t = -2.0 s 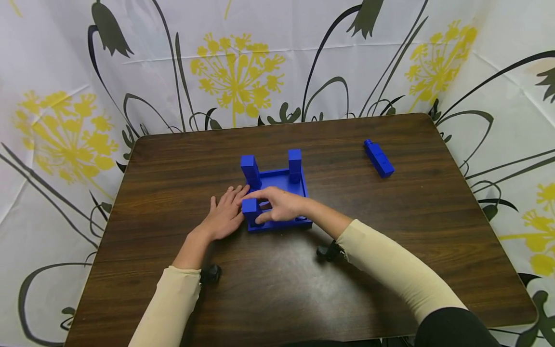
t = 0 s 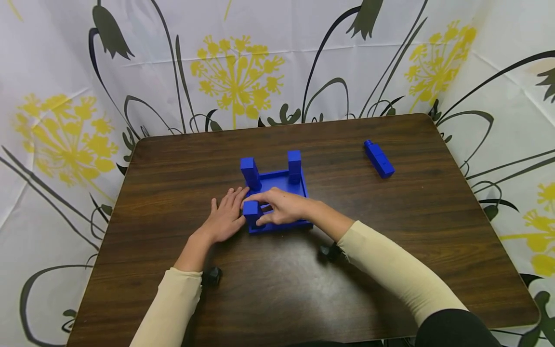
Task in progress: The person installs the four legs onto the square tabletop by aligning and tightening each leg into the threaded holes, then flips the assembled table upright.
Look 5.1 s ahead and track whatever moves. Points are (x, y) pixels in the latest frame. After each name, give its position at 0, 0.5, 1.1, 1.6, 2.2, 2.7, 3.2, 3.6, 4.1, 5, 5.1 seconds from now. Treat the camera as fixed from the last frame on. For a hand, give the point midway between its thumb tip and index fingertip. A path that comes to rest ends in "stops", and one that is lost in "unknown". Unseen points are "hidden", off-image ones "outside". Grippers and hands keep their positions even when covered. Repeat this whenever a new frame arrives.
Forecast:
blue square table leg: (379, 159) (379, 159) (379, 159) (379, 159) (379, 159) (379, 159) (379, 159) (375, 159) (375, 160) (332, 165) (324, 172)
right hand: (240, 212) (239, 212) (240, 212) (240, 212) (263, 209) (332, 174) (372, 157) (367, 163) (368, 162) (324, 167) (317, 172)

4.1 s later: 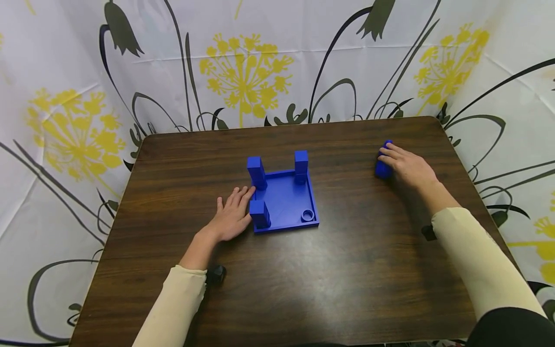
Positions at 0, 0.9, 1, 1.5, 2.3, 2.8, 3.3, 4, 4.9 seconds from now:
blue square table leg: (384, 162) (343, 167) (335, 173) (318, 198) (313, 205) stops
right hand: (375, 164) (331, 168) (324, 173) (305, 196) (296, 202) (294, 202) (296, 203) (294, 206) (291, 207)

